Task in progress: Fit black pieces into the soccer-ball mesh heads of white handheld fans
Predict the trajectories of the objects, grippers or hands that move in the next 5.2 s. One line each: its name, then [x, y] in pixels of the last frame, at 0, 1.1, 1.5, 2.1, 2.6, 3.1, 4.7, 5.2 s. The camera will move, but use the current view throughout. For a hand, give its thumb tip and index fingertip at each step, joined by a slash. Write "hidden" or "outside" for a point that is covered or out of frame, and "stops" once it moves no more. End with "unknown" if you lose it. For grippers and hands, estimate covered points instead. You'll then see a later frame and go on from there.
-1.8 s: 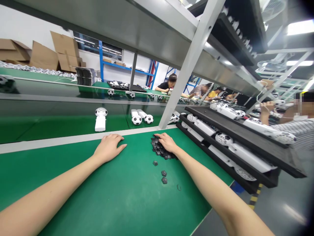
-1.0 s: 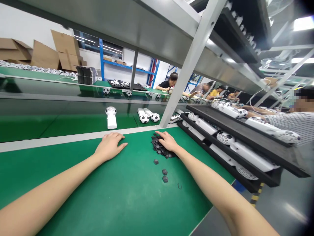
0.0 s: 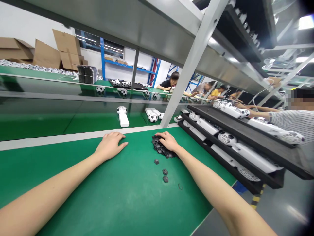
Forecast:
right hand: [161, 139]/[155, 135] [160, 139]/[156, 136] [160, 139]/[156, 136] [160, 139]/[157, 137] [159, 140]/[158, 139] [159, 139]/[159, 140] [182, 164]/[181, 165] [180, 158]/[179, 160]

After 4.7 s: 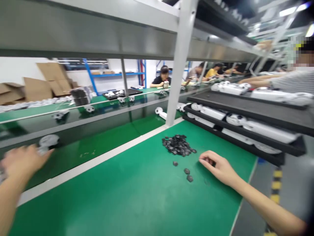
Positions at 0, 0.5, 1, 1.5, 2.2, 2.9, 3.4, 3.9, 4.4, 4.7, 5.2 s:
white handheld fan with soccer-ball head: hidden hidden [105, 177] [128, 202] [141, 200] [143, 193] [145, 193] [145, 198] [147, 194] [146, 198] [146, 200]
black pentagon piece: [175, 163] [175, 163] [175, 161] [168, 169] [153, 184] [150, 188] [151, 189] [149, 198] [149, 194] [149, 196] [148, 200]
black pentagon piece: [187, 171] [187, 171] [187, 171] [187, 171] [187, 171] [187, 171] [187, 171] [185, 170] [176, 184] [168, 192] [162, 200]
right hand: [202, 159]/[201, 160] [197, 153]/[197, 156] [180, 166]/[174, 161] [175, 159]/[175, 162] [155, 193]/[157, 194] [152, 192]/[147, 169] [155, 185]/[150, 170] [188, 174]/[182, 173] [178, 188]/[172, 188] [173, 197]/[169, 198] [164, 205]/[165, 190]

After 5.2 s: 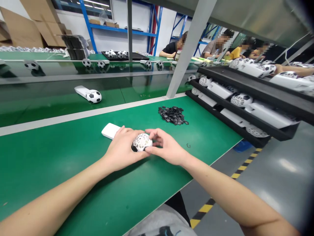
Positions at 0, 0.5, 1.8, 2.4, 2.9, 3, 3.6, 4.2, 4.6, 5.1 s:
white handheld fan with soccer-ball head: [130, 138] [134, 140] [139, 133] [138, 130] [139, 129] [138, 129] [140, 131] [138, 128] stops
black pentagon piece: [146, 149] [146, 150] [133, 149] [133, 149] [132, 149] [132, 149] [131, 149] [124, 141] hidden hidden
black pentagon piece: [174, 141] [174, 141] [149, 148] [143, 147] [143, 147] [143, 147] [142, 148] [134, 143] [129, 143] [128, 142]
black pentagon piece: hidden hidden hidden hidden hidden hidden [168, 127] [155, 133] [142, 139] [139, 141]
left hand: [150, 152]/[148, 136] [150, 151]/[146, 135] [143, 155]/[148, 136] [146, 151]/[148, 140] [143, 151]/[147, 138] [143, 151]/[147, 139] [144, 151]/[147, 138] [138, 146]/[140, 131] [131, 147]/[139, 132] [140, 144]/[138, 132]
right hand: [147, 151]/[150, 141] [146, 151]/[147, 132] [151, 148]/[148, 148] [143, 150]/[149, 146] [166, 114]/[164, 115] [166, 119]/[164, 120] [171, 127]/[169, 128] [165, 121]/[162, 121] [145, 141]/[144, 142] [141, 140]/[141, 141]

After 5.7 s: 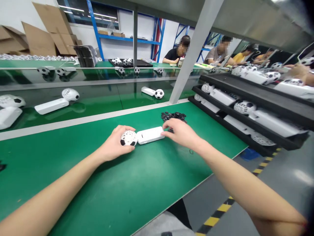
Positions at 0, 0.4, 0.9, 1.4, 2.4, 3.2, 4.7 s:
white handheld fan with soccer-ball head: [141, 137] [135, 139] [140, 145] [132, 105] [172, 90] stops
white handheld fan with soccer-ball head: [59, 102] [59, 102] [59, 102] [59, 102] [104, 106] [148, 149] [144, 142]
black pentagon piece: [133, 143] [122, 142] hidden hidden hidden hidden hidden
black pentagon piece: hidden hidden hidden hidden [175, 126] [154, 151] [143, 153]
left hand: [133, 146]/[134, 132] [125, 148]/[120, 124] [123, 154]/[126, 132] [124, 117]/[120, 105] [118, 109]/[116, 98] [155, 157]/[154, 137] [138, 149]/[155, 138]
right hand: [161, 134]/[163, 131] [172, 133]/[170, 131] [172, 133]/[171, 132] [172, 133]/[170, 132] [177, 127]/[175, 126] [155, 152]/[157, 152] [174, 136]/[173, 134]

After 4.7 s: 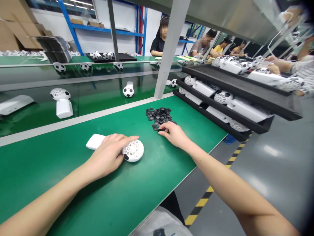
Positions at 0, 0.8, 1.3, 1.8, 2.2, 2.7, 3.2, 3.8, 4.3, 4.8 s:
white handheld fan with soccer-ball head: [119, 147] [119, 146] [116, 146] [118, 146] [122, 142] [125, 140] [123, 139] [123, 140] [121, 140] [124, 139]
black pentagon piece: [161, 130] [151, 145] [137, 154] [137, 156] [133, 159] [128, 158] [123, 157] [121, 157] hidden hidden
black pentagon piece: hidden hidden hidden hidden [153, 133] [153, 133] [153, 133] [144, 138] [133, 154] [134, 155]
left hand: [120, 152]/[138, 138] [122, 152]/[137, 136] [142, 158]/[138, 138] [141, 159]/[139, 140] [136, 165]/[140, 140] [140, 161]/[140, 143] [134, 160]/[138, 143] [128, 162]/[138, 142] [136, 161]/[138, 139] [135, 160]/[139, 137]
right hand: [159, 132]/[159, 130] [152, 147]/[148, 145] [140, 155]/[137, 153] [139, 153]/[137, 137] [155, 129]/[154, 127] [156, 130]/[156, 128] [155, 134]/[152, 134] [146, 139]/[142, 140] [132, 156]/[138, 153] [145, 135]/[147, 133]

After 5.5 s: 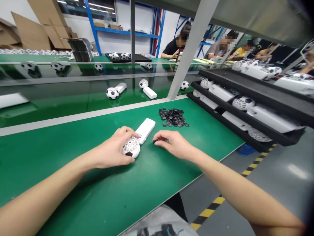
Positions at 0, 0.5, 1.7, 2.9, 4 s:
white handheld fan with soccer-ball head: [139, 138] [142, 143] [144, 146] [130, 122] [114, 94]
black pentagon piece: [156, 141] [135, 154] [130, 153] hidden hidden
left hand: [133, 158]/[139, 140] [134, 161]/[140, 143] [126, 155]/[138, 143] [115, 130]/[120, 114] [108, 107]/[100, 99]
right hand: [156, 142]/[153, 142] [137, 155]/[137, 156] [164, 127]/[162, 127] [164, 132]/[161, 128] [167, 126]/[164, 125]

